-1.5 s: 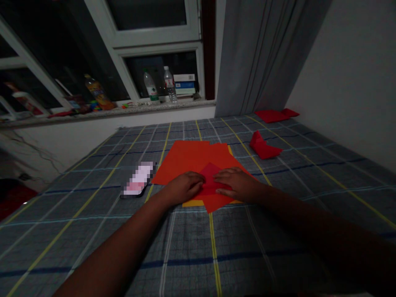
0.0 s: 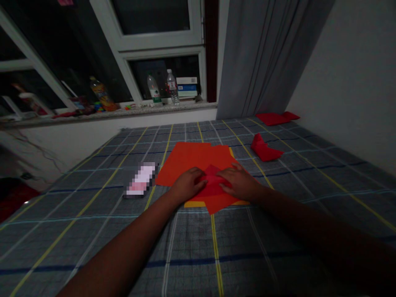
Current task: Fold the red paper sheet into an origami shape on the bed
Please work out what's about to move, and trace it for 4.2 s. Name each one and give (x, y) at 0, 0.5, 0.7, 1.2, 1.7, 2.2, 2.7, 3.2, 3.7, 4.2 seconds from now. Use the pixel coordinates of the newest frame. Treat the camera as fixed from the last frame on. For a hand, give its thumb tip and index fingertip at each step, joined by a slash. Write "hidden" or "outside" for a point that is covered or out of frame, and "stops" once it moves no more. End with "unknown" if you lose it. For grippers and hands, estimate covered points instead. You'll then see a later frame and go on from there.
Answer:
red origami paper sheet: (212, 180) (212, 180) (212, 179) (210, 179) (212, 176) (212, 171) stops
left hand: (206, 181)/(207, 176) (206, 178)/(207, 177) (206, 179)/(206, 178) (204, 178)/(205, 178) (206, 183)/(208, 178) (211, 188)/(214, 180) (212, 189)/(213, 180) (212, 189)/(213, 183) (213, 187)/(209, 184) (207, 183)/(195, 184)

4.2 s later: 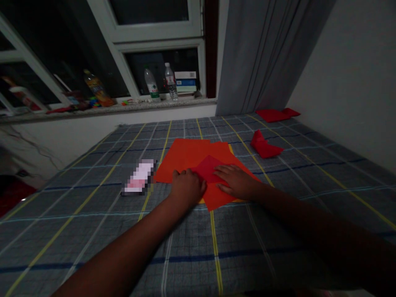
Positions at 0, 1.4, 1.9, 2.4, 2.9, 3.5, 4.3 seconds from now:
red origami paper sheet: (209, 169) (214, 169) (215, 169) (215, 168) (215, 169) (215, 169) (218, 159)
left hand: (206, 180)/(194, 181) (211, 185)/(211, 177) (211, 185)/(211, 177) (210, 184)/(210, 176) (210, 185)/(210, 176) (210, 185)/(211, 176) (209, 184)/(210, 166)
right hand: (217, 185)/(213, 173) (230, 179)/(236, 175) (229, 177)/(232, 169) (231, 164)/(233, 157) (227, 166)/(229, 165) (229, 167)/(228, 166) (228, 175)/(224, 178)

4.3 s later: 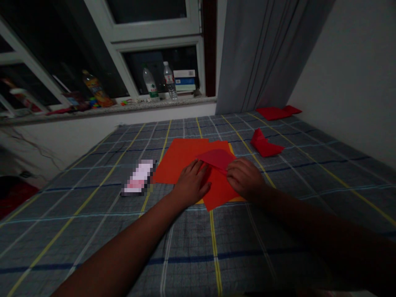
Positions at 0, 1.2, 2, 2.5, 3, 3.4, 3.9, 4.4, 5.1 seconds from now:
red origami paper sheet: (217, 159) (215, 163) (215, 169) stops
left hand: (209, 184)/(209, 166) (211, 185)/(215, 182) (206, 185)/(209, 174) (208, 181)/(209, 179) (206, 174)/(203, 180) (204, 174)/(205, 170) (203, 174)/(203, 167) (203, 174)/(203, 168) (206, 179)/(210, 175)
right hand: (228, 175)/(224, 178) (218, 185)/(216, 185) (226, 177)/(222, 176) (222, 178)/(223, 178) (224, 172)/(226, 171) (223, 172)/(226, 170) (223, 175)/(220, 175) stops

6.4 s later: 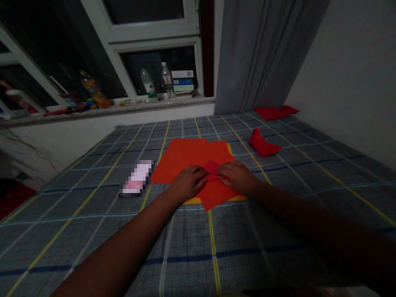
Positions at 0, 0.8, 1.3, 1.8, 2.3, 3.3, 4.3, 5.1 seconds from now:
left hand: (206, 180)/(209, 174) (210, 184)/(213, 179) (208, 184)/(213, 182) (208, 184)/(213, 181) (205, 183)/(212, 181) (207, 180)/(211, 178) (200, 181)/(208, 177) (194, 182)/(205, 179)
right hand: (220, 177)/(217, 175) (220, 179)/(217, 180) (221, 180)/(217, 181) (222, 183)/(217, 182) (220, 182)/(217, 182) (220, 181)/(215, 180) (221, 186)/(208, 182) (220, 187)/(210, 183)

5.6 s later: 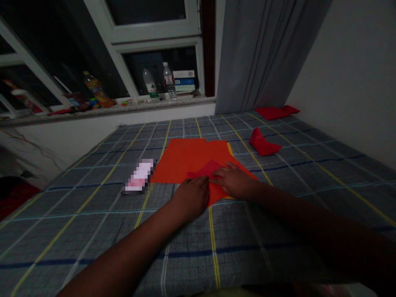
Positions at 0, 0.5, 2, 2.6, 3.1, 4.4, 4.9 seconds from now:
left hand: (209, 193)/(211, 184) (189, 189)/(191, 189) (195, 170)/(188, 162) (204, 187)/(208, 176) (204, 188)/(208, 177) (199, 179)/(204, 170) (199, 180)/(208, 169)
right hand: (220, 186)/(209, 182) (221, 186)/(211, 183) (221, 184)/(212, 176) (220, 183)/(211, 178) (232, 181)/(222, 177) (226, 176)/(221, 166) (226, 179)/(221, 163)

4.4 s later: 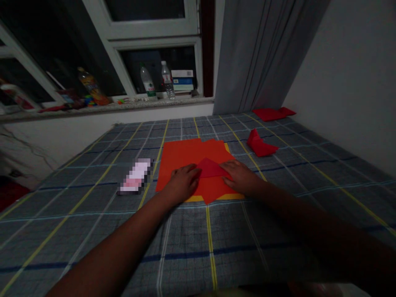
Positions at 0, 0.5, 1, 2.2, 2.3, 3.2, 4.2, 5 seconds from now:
left hand: (196, 180)/(201, 171) (197, 181)/(205, 169) (194, 178)/(201, 165) (192, 175)/(194, 174) (193, 177)/(196, 174) (193, 174)/(193, 174) (189, 175)/(197, 172) (190, 172)/(192, 170)
right hand: (223, 177)/(219, 167) (224, 179)/(218, 164) (226, 173)/(220, 159) (230, 170)/(225, 168) (230, 170)/(225, 168) (233, 168)/(225, 167) (230, 167)/(228, 168) (228, 170)/(225, 171)

